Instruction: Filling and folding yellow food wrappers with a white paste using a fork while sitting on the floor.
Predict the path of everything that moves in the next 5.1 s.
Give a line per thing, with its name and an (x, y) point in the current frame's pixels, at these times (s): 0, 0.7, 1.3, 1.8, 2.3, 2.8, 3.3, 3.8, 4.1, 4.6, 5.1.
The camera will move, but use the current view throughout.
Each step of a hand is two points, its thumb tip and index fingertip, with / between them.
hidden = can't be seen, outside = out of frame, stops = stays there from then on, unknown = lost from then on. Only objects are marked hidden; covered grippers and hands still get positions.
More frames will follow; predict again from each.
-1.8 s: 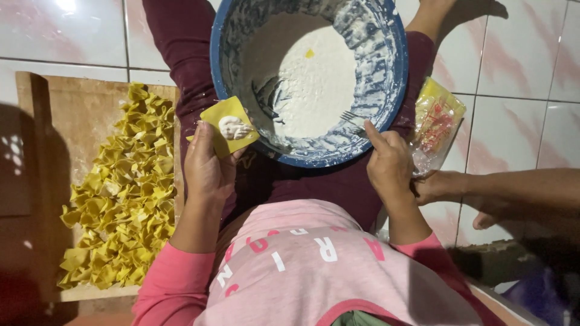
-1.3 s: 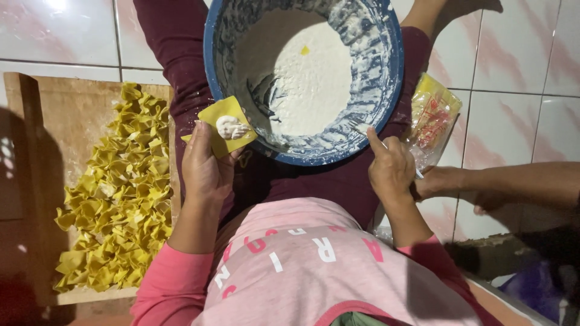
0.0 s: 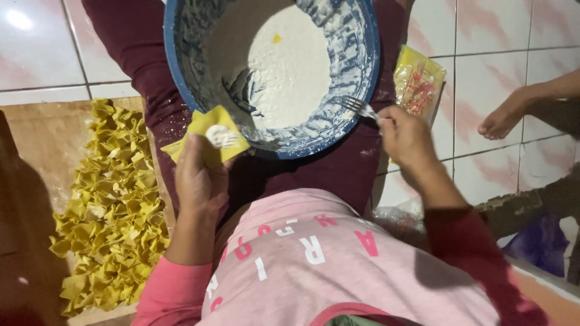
metal fork: (367, 111) (282, 99) (249, 94) (263, 104) (251, 146) (247, 159) (261, 154) (250, 167) (262, 129) (247, 137) (226, 152)
yellow wonton wrapper: (217, 136) (200, 136) (206, 139) (226, 148) (229, 147) (234, 163) (242, 153) (237, 153) (244, 149) (239, 149) (225, 165)
left hand: (189, 139)/(200, 139) (167, 132)/(185, 133) (174, 136)/(190, 138) (192, 129)/(216, 131) (205, 127)/(229, 139) (220, 140)/(247, 129) (240, 148)/(245, 133) (241, 151)/(241, 140) (230, 150)/(238, 140) (243, 150)/(235, 139) (226, 167)/(219, 154)
right hand: (383, 124)/(377, 119) (295, 99)/(295, 106) (277, 99)/(270, 93) (283, 105)/(272, 102) (247, 152)/(246, 142) (247, 143)/(237, 145) (242, 152)/(242, 150) (237, 155)/(231, 149) (260, 141)/(256, 135) (237, 164)/(247, 145) (238, 150)/(227, 155)

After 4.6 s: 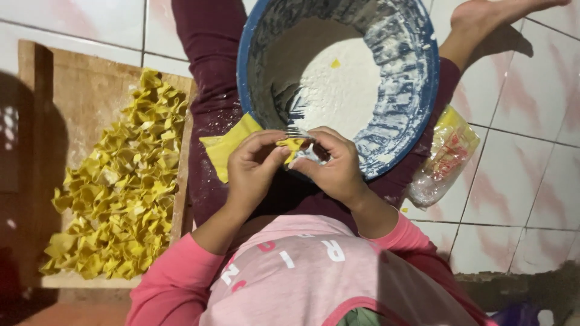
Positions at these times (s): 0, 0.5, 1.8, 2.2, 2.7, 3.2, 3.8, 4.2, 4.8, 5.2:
metal fork: (303, 139) (274, 146) (289, 120) (289, 119) (292, 119) (321, 109) (337, 100) (334, 98) (300, 121) (297, 135)
yellow wonton wrapper: (290, 148) (269, 159) (72, 220) (73, 209) hidden hidden hidden hidden hidden hidden
yellow wonton wrapper: (243, 132) (243, 132) (243, 132) (243, 132) (243, 132) (243, 132) (256, 138) (246, 156) (267, 130) (258, 128)
left hand: (291, 149)/(287, 137) (270, 160)/(268, 147) (94, 217)/(87, 224) (86, 210)/(73, 212) (77, 219)/(68, 218) (112, 180)/(114, 175) (254, 155)/(251, 158) (223, 150)/(228, 151) (245, 122)/(258, 109) (228, 123)/(244, 115)
right hand: (287, 161)/(299, 146) (286, 148)/(275, 149) (292, 129)/(291, 131) (291, 128)/(291, 132) (291, 127)/(292, 131) (340, 125)/(334, 117) (352, 107)/(349, 107) (347, 103)/(344, 102) (322, 135)/(314, 125) (315, 144)/(309, 136)

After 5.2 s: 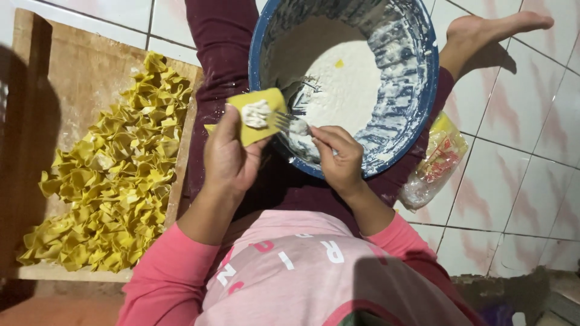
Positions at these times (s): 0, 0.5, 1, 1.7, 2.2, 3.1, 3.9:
metal fork: (297, 126) (282, 144) (302, 135) (283, 155) (309, 125) (289, 126) (297, 113)
yellow wonton wrapper: (257, 116) (284, 123) (278, 142) (275, 139) (286, 144) (200, 139) hidden
left hand: (228, 109)/(244, 101) (266, 120)/(286, 122) (269, 143)/(281, 128) (278, 144)/(279, 133) (278, 145)/(276, 133) (200, 153)/(196, 134) (48, 193)/(38, 196)
right hand: (314, 136)/(310, 127) (295, 129)/(289, 130) (291, 135)/(294, 136) (289, 135)/(277, 140) (300, 135)/(299, 143) (286, 134)/(280, 131) (297, 128)/(297, 130)

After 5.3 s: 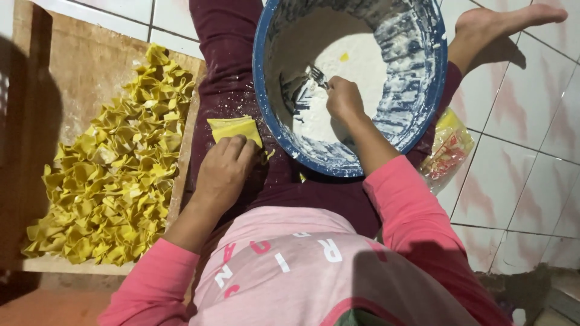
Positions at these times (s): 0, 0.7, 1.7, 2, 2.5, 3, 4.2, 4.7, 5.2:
metal fork: (322, 80) (316, 100) (316, 104) (319, 102) (294, 124) (306, 109) (309, 145) (299, 145) (306, 147)
yellow wonton wrapper: (237, 133) (259, 126) (286, 122) (279, 125) (274, 122) (264, 129) (278, 127) (294, 134) (285, 147)
left hand: (253, 146)/(252, 142) (238, 121)/(244, 118) (267, 142)/(269, 132) (263, 137)/(263, 135) (276, 141)/(278, 142) (249, 129)/(257, 139) (257, 112)/(275, 104) (282, 125)/(298, 144) (283, 145)/(287, 129)
right hand: (332, 92)/(329, 91) (305, 117)/(308, 113) (300, 120)/(302, 118) (298, 121)/(301, 109) (280, 140)/(285, 142) (297, 127)/(295, 123) (307, 148)/(314, 121) (301, 137)/(299, 132) (301, 137)/(301, 140)

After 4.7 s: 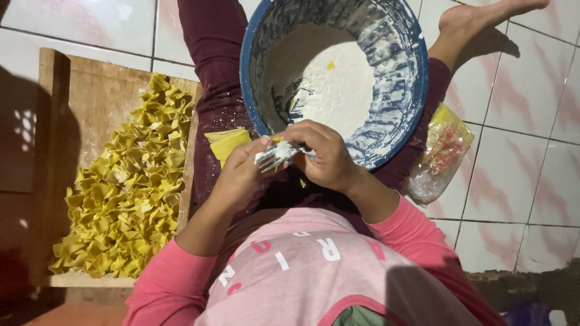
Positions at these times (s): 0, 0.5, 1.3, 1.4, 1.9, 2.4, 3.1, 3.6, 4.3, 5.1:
metal fork: (281, 152) (288, 153) (286, 151) (297, 137) (287, 136) (273, 140) (300, 125) (295, 124) (328, 107) (304, 107)
yellow wonton wrapper: (276, 142) (272, 156) (266, 157) (274, 154) (274, 152) (276, 151) (73, 192) (46, 219) hidden hidden
yellow wonton wrapper: hidden hidden hidden hidden hidden hidden (243, 139) (243, 139) (245, 145) (219, 140)
left hand: (265, 135)/(282, 152) (270, 155)/(275, 140) (268, 155)/(271, 145) (264, 155)/(270, 146) (270, 153)/(267, 142) (273, 155)/(269, 143) (79, 188)/(68, 191) (46, 226)/(40, 229) (246, 156)/(245, 156) (181, 139)/(201, 134)
right hand: (282, 145)/(280, 140) (282, 145)/(283, 148) (285, 145)/(279, 138) (296, 144)/(292, 139) (280, 155)/(282, 149) (278, 143)/(277, 140) (295, 135)/(295, 130) (293, 136)/(292, 128) (342, 115)/(338, 112) (317, 113)/(312, 115)

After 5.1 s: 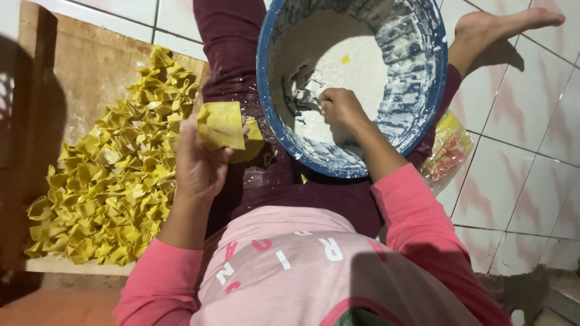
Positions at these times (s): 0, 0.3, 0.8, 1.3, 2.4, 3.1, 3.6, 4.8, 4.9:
metal fork: (311, 99) (309, 105) (290, 125) (298, 137) (291, 154) (304, 124) (303, 134) (316, 122) (314, 120)
yellow wonton wrapper: (221, 126) (243, 112) (259, 112) (281, 125) (278, 133) (285, 137) (291, 138) (291, 146) (294, 147)
left hand: (184, 122)/(206, 118) (233, 110)/(239, 110) (235, 111)/(254, 105) (267, 116)/(287, 111) (288, 141)/(287, 127) (281, 138)/(284, 128) (296, 144)/(293, 134) (290, 154)/(293, 129) (294, 160)/(304, 145)
right hand: (323, 106)/(318, 108) (327, 119)/(319, 112) (307, 135)/(303, 127) (302, 126)/(300, 127) (300, 136)/(289, 135) (305, 137)/(301, 136) (293, 149)/(301, 131) (302, 141)/(299, 129) (299, 142)/(298, 128)

